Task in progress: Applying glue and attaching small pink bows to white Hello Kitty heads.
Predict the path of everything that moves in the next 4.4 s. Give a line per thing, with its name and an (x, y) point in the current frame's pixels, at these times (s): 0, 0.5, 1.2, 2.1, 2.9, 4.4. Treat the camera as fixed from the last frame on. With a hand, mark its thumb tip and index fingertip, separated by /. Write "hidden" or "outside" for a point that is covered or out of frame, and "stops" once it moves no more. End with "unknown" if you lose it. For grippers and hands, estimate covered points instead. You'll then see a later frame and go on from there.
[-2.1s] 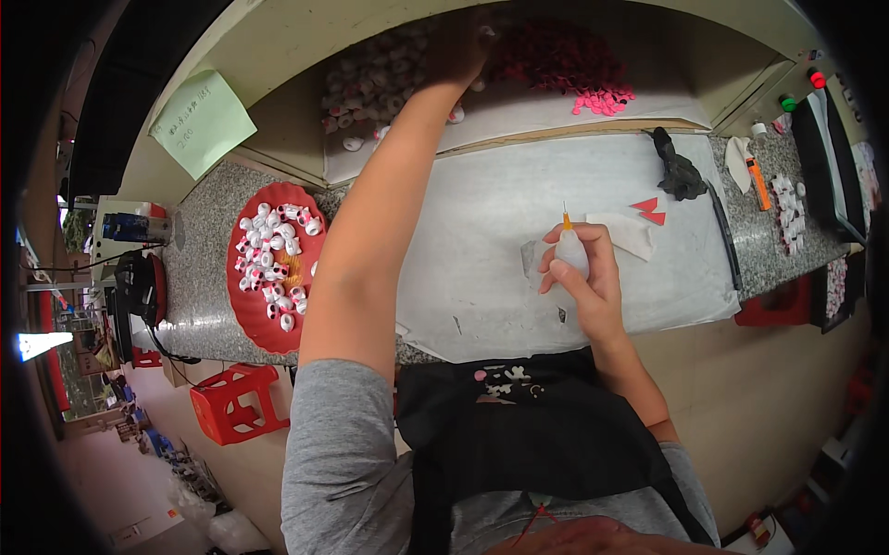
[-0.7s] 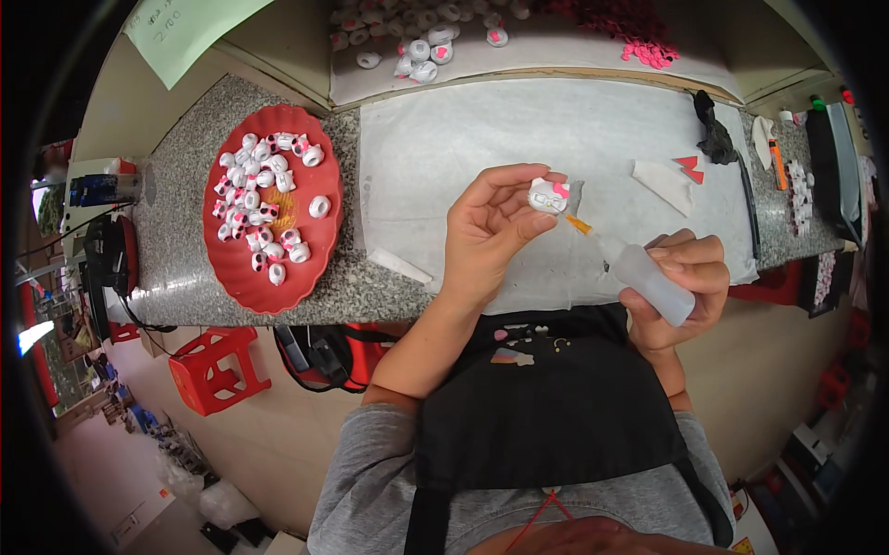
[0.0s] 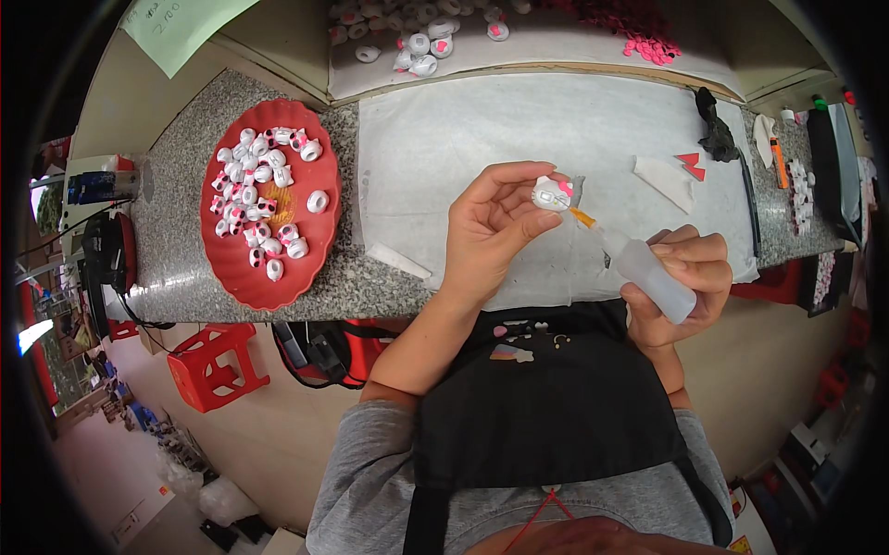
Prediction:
glue bottle with orange needle tip: (651, 277) (644, 277) (656, 68) (642, 79) (650, 182) (618, 222)
white Hello Kitty head: (553, 193) (552, 199) (530, 172) (524, 170) (530, 177) (566, 221)
left hand: (557, 221)/(544, 168) (559, 223)/(554, 179) (527, 194)/(509, 147) (530, 190)/(514, 147) (539, 199)/(521, 154) (552, 236)/(557, 200)

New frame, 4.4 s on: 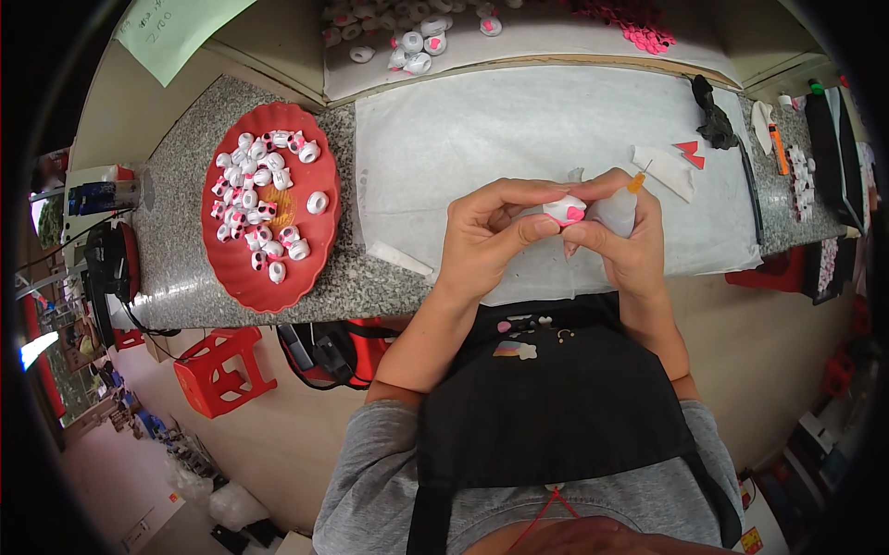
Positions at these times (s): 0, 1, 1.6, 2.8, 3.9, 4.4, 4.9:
glue bottle with orange needle tip: (617, 211) (629, 204) (604, 221) (673, 183) (678, 206) (647, 255) (644, 260)
white Hello Kitty head: (564, 211) (557, 188) (538, 179) hidden (288, 213) stops
tiny pink and black sunglasses: hidden (563, 200) (547, 189) hidden hidden hidden hidden
folded white tissue: (665, 169) (665, 169) (555, 210) (617, 186) stops
left hand: (551, 228)/(555, 191) (545, 205)/(546, 171) (535, 192)/(530, 160) (342, 155)/(326, 128) (544, 194)/(532, 148) (543, 211)/(527, 158) (547, 214)/(534, 162)
right hand: (568, 232)/(574, 195) (591, 207)/(588, 170) (585, 203)/(581, 189) (657, 185)/(675, 150) (675, 220)/(697, 186) (616, 275)/(667, 241) (616, 281)/(663, 247)

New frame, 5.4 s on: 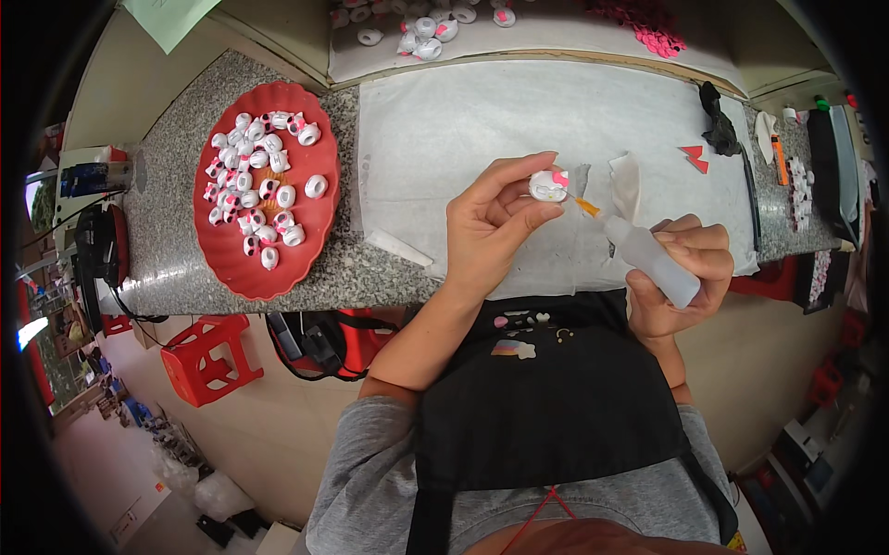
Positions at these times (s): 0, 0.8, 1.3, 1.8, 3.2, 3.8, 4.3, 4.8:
glue bottle with orange needle tip: (653, 259) (645, 260) (654, 254) (661, 31) (630, 201) (620, 208) (624, 214) (624, 204)
white Hello Kitty head: (549, 185) (550, 190) (553, 189) (529, 173) (553, 183) (562, 196) (568, 207) (566, 191)
left hand: (555, 210)/(543, 155) (559, 216)/(556, 165) (558, 210)/(558, 162) (540, 196)/(516, 148) (547, 202)/(549, 168) (555, 216)/(555, 176) (558, 219)/(563, 186) (556, 211)/(556, 172)
right hand: (620, 278)/(672, 252) (610, 273)/(667, 250) (626, 264)/(676, 239) (644, 36)/(651, 31) (578, 208)/(586, 200) (571, 224)/(577, 182) (571, 225)/(577, 194) (573, 210)/(570, 176)

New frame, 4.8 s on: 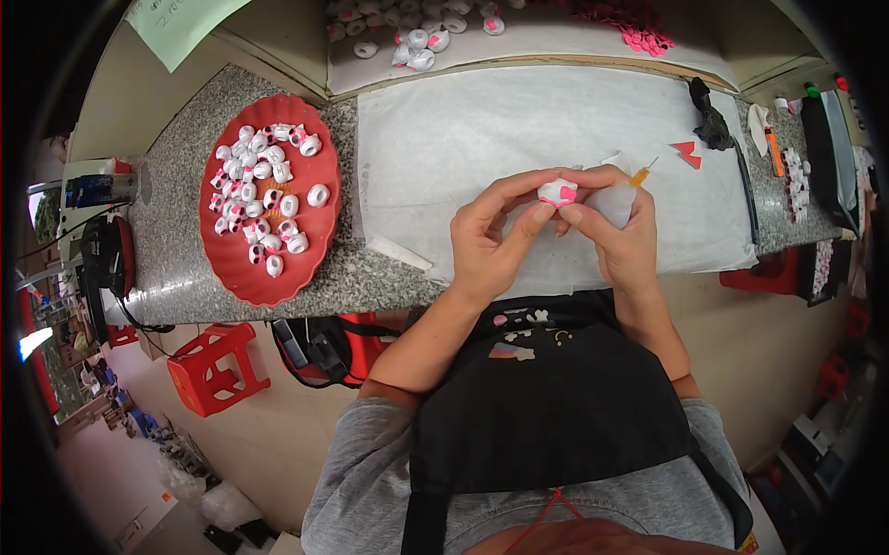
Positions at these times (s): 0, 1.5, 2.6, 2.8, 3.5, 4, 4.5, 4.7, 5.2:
glue bottle with orange needle tip: (615, 203) (645, 205) (643, 255) (641, 256) (641, 255) (641, 255) (636, 258) (649, 237) (622, 16)
white Hello Kitty head: (558, 193) (283, 192) stops
white Hello Kitty head: (493, 25) (519, 32) (537, 181) (539, 182) (540, 183) (544, 185) (544, 185) (535, 181) (522, 173)
left hand: (549, 212)/(548, 175) (522, 43)/(524, 27) (541, 206)/(533, 164) (543, 206)/(527, 156) (544, 208)/(534, 160) (546, 209)/(536, 162) (547, 210)/(545, 169) (539, 203)/(533, 160) (530, 194)/(515, 147)
right hand: (566, 211)/(563, 179) (642, 223)/(638, 170) (610, 270)/(661, 244) (607, 272)/(658, 245) (608, 269)/(660, 245) (606, 270)/(657, 243) (602, 268)/(651, 245) (621, 243)/(664, 221) (613, 25)/(620, 16)

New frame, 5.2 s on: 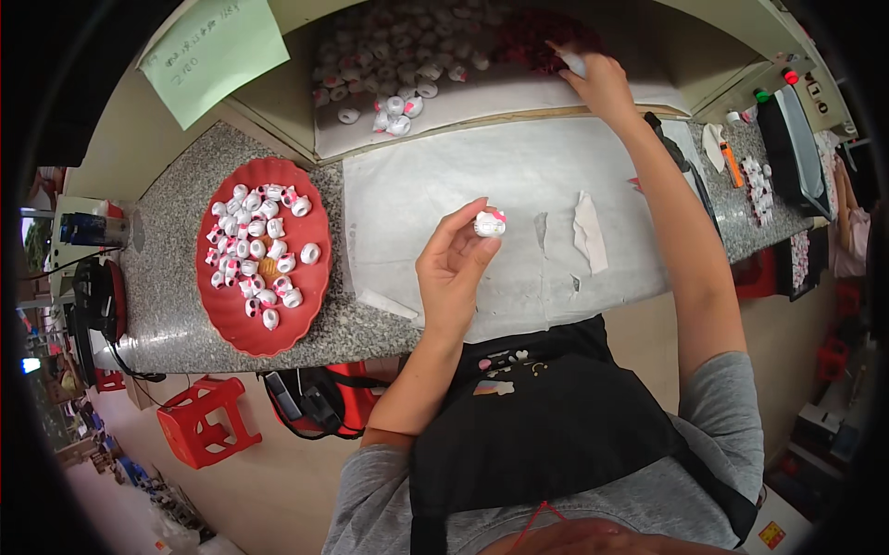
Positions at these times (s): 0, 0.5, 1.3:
glue bottle with orange needle tip: (574, 62) (622, 152) (586, 237)
white Hello Kitty head: (489, 223) (488, 222) (518, 232)
tiny pink and black sunglasses: hidden (577, 138) (521, 243)
left hand: (498, 241)/(481, 201) (496, 240)/(476, 199) (512, 250)/(510, 219)
right hand: (565, 73)/(572, 63) (583, 150)/(582, 140) (538, 246)/(542, 236)

